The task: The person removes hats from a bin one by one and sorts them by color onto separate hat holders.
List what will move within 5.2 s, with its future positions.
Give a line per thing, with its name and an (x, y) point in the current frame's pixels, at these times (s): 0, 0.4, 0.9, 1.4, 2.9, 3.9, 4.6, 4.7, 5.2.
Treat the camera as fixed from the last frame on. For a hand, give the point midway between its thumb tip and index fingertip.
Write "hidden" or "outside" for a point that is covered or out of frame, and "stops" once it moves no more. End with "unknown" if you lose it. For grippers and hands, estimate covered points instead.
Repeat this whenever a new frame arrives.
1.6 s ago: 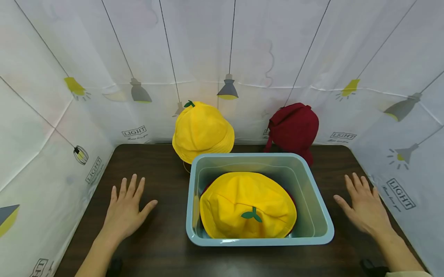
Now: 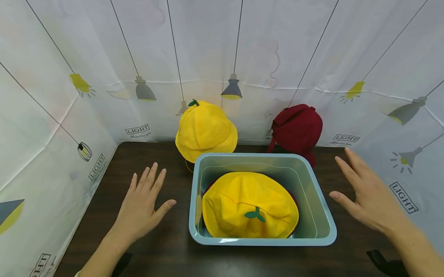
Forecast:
left hand: (177, 184) (183, 185) (189, 188) (199, 194) (203, 197) stops
right hand: (334, 174) (322, 177) (303, 181) (286, 191) (255, 204) (260, 196) (266, 190) (267, 189) (274, 177)

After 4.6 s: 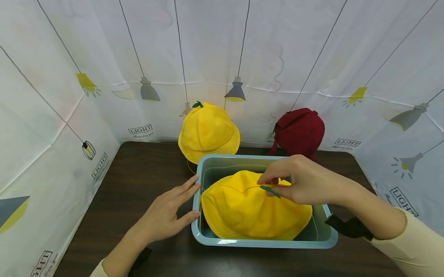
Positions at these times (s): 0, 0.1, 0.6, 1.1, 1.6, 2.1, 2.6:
yellow bucket hat with green sprout: (255, 206) (256, 206) (259, 203) (261, 195) (260, 182) (252, 165) (243, 143)
right hand: (269, 192) (270, 191) (277, 179) (282, 164) (284, 149) (272, 130) (261, 104)

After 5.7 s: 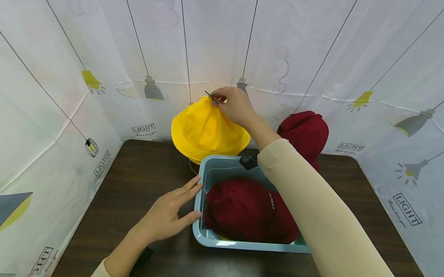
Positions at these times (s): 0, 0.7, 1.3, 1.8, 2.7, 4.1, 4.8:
right hand: (217, 102) (224, 100) (233, 105) (242, 116) (252, 150) (250, 187) (249, 198)

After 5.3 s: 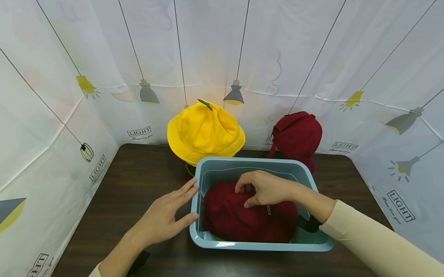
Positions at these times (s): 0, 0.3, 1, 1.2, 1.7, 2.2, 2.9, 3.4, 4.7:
dark red baseball cap: (247, 213) (247, 213) (249, 212) (250, 209) (250, 204) (251, 198) (260, 184) (265, 158) (301, 118)
right hand: (245, 199) (246, 199) (250, 198) (252, 196) (258, 188) (261, 184) (273, 162) (284, 135) (327, 93)

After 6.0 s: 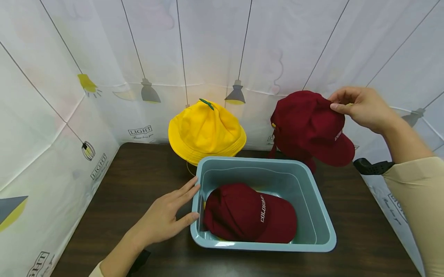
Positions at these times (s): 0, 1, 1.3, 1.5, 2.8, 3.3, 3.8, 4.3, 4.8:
dark red baseball cap: (311, 127) (306, 135) (303, 136) (300, 138) stops
right hand: (331, 105) (323, 115) (320, 116) (317, 117) (318, 117) (307, 128) (286, 140) (267, 156) (255, 173)

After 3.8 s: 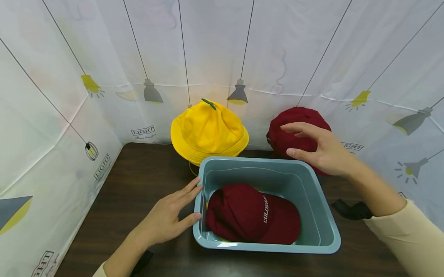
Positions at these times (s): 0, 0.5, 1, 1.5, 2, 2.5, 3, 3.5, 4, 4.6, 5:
right hand: (289, 140) (270, 156) (257, 173) (249, 183) (244, 188) (243, 192) (245, 195) (245, 198) (247, 198) (250, 195) (253, 194)

